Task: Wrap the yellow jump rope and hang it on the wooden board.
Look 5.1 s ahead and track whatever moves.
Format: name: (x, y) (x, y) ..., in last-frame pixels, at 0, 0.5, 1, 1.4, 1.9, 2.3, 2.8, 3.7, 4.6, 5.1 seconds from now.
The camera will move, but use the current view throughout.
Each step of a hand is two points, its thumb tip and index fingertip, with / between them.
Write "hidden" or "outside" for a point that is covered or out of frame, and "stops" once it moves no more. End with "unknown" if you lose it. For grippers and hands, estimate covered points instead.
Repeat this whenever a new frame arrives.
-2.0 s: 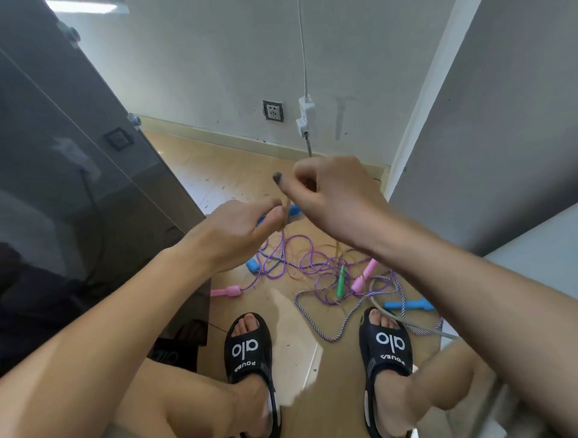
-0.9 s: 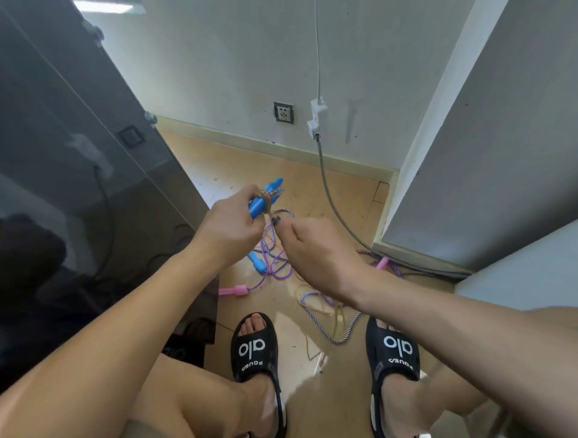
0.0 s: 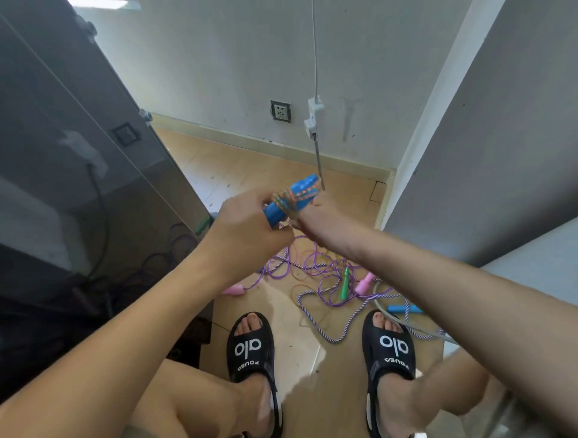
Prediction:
yellow jump rope with blue handles: (288, 203) (267, 223) (304, 228) (245, 198) (287, 244) (279, 214) (258, 215) (299, 221) (288, 242) (241, 181)
left hand: (286, 228)/(292, 219) (254, 230)/(255, 219) (299, 248)/(300, 228) (255, 223)/(253, 203) (268, 256)/(265, 250) (278, 248)/(284, 233) (259, 246)/(260, 233) (303, 249)/(297, 218) (291, 265)/(291, 241) (279, 203)/(253, 207)
right hand: (287, 214)/(300, 230) (273, 213)/(297, 235) (281, 194)/(314, 217) (276, 217)/(302, 247) (256, 203)/(298, 217) (279, 209)/(292, 230) (260, 236)/(289, 250) (289, 202)/(308, 222) (272, 186)/(314, 204) (293, 178)/(320, 214)

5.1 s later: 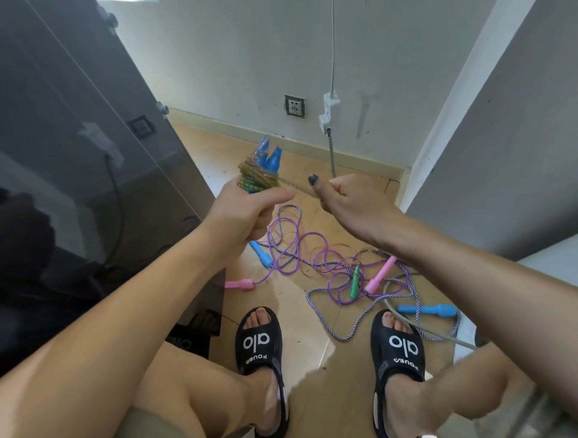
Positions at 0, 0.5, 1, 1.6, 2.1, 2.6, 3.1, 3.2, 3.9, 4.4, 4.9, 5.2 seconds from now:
yellow jump rope with blue handles: (258, 174) (306, 229) (318, 251) (312, 224) (262, 196) (293, 221) (298, 240) (297, 240) (286, 231) (288, 230) (293, 234) (297, 232)
left hand: (296, 198)/(270, 201) (320, 260)/(313, 241) (355, 273)/(323, 275) (345, 244)/(317, 255) (283, 191)/(277, 192) (315, 226)/(311, 220) (315, 215)/(299, 234) (310, 210)/(297, 230) (290, 196)/(290, 220) (291, 197)/(295, 217) (298, 201)/(301, 223) (302, 200)/(305, 222)
right hand: (311, 173)/(336, 211) (290, 169)/(335, 188) (288, 169)/(327, 192) (289, 192)/(325, 213) (287, 199)/(320, 219) (287, 193)/(302, 214) (288, 184)/(308, 206) (286, 184)/(307, 205) (307, 185)/(306, 183) (312, 197)/(311, 193) (310, 203)/(306, 201) (327, 208)/(311, 206)

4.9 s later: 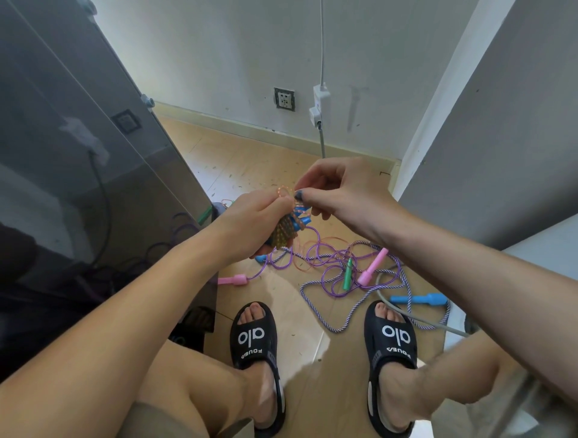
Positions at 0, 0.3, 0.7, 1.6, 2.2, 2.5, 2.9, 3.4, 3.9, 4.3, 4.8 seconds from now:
left hand: (290, 195)/(293, 217) (294, 193)/(298, 215) (301, 199)/(301, 220) (300, 197)/(299, 220) (294, 195)/(293, 215) (293, 192)/(302, 195) (288, 189)/(299, 195) (290, 185)/(300, 192) (289, 188)/(301, 196) (293, 188)/(302, 196) (293, 182)/(300, 192)
right hand: (303, 196)/(298, 195) (319, 200)/(303, 199) (324, 208)/(314, 210) (315, 205)/(307, 200) (309, 201)/(319, 186) (309, 199)/(321, 177) (308, 192)/(308, 198) (305, 196)/(304, 191) (304, 196)/(304, 184) (306, 197)/(306, 188) (304, 193)/(305, 184)

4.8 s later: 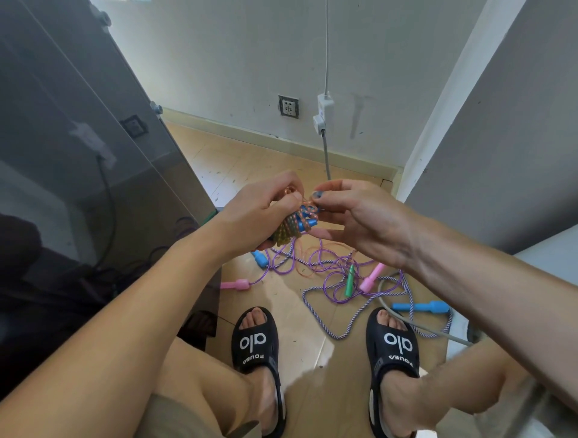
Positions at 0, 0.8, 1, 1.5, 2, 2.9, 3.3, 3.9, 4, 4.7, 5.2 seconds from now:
yellow jump rope with blue handles: (293, 223) (293, 222) (296, 221) (296, 215) (291, 204) (301, 187) (317, 189) (319, 185) (313, 185) outside hidden
left hand: (297, 190)/(304, 199) (299, 195)/(304, 202) (305, 192)/(302, 187) (302, 186)/(308, 193) (310, 198)/(308, 196) (313, 188)/(308, 190) (335, 192)/(325, 191) (334, 191)/(330, 178) (329, 189)/(325, 170) outside unknown
right hand: (308, 200)/(309, 191) (309, 217)/(314, 206) (312, 214)/(311, 207) (310, 200)/(315, 204) (309, 202)/(310, 204) (310, 170)/(314, 191) (337, 149)/(345, 163) (317, 154)/(315, 167) (309, 158)/(308, 161) outside unknown

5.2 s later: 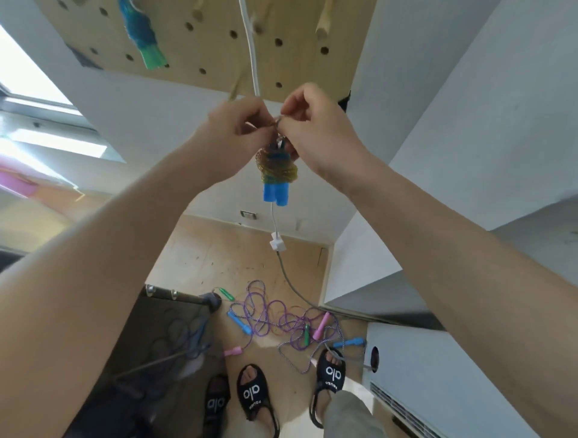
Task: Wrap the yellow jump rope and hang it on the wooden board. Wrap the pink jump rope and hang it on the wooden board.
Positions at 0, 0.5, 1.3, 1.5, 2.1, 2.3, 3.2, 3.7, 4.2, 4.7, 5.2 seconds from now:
yellow jump rope with blue handles: (276, 167) (233, 128) (150, 61) (154, 59) (156, 54) (157, 54) (178, 24) (173, 31) (167, 21) hidden hidden
left hand: (270, 132)/(269, 133) (219, 77)/(230, 78) (126, 16)/(120, 1) (128, 17)/outside (131, 11)/(127, 5) (129, 5)/outside outside outside (119, 39)/(135, 41) (254, 264)/(255, 267) (268, 335)/(271, 330)
right hand: (284, 120)/(284, 113) (245, 73)/(238, 74) outside outside outside outside outside outside (195, 69)/(186, 66) (298, 250)/(293, 248) (296, 334)/(288, 329)

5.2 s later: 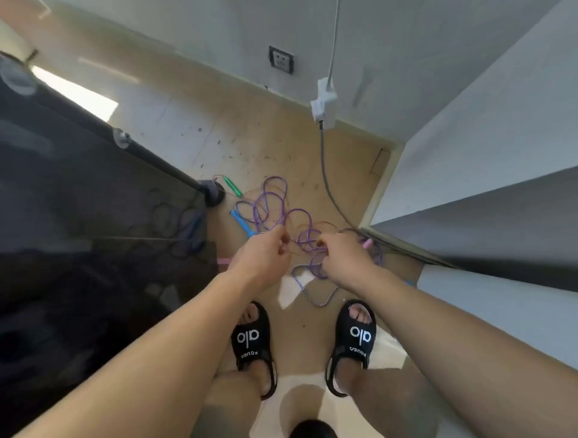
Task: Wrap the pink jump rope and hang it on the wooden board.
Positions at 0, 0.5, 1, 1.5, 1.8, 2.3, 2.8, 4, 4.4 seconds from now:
thin pink jump rope with green handles: (305, 229) (305, 229) (295, 242) (303, 277) (310, 261) (314, 283) (319, 279) (324, 284) (316, 253)
left hand: (283, 246)/(289, 240) (287, 257)/(289, 247) (284, 267)/(285, 247) (311, 277)/(293, 252) (314, 297)/(302, 303) (327, 308)/(320, 316) (332, 303)/(327, 322) (330, 306)/(321, 308) (316, 300)/(295, 307)
right hand: (330, 255)/(317, 244) (305, 264)/(300, 259) (299, 253)/(299, 251) (298, 268)/(307, 284) (361, 266)/(363, 268) (311, 286)/(313, 288) (320, 281)/(317, 282) (319, 277)/(323, 290) (360, 253)/(359, 251)

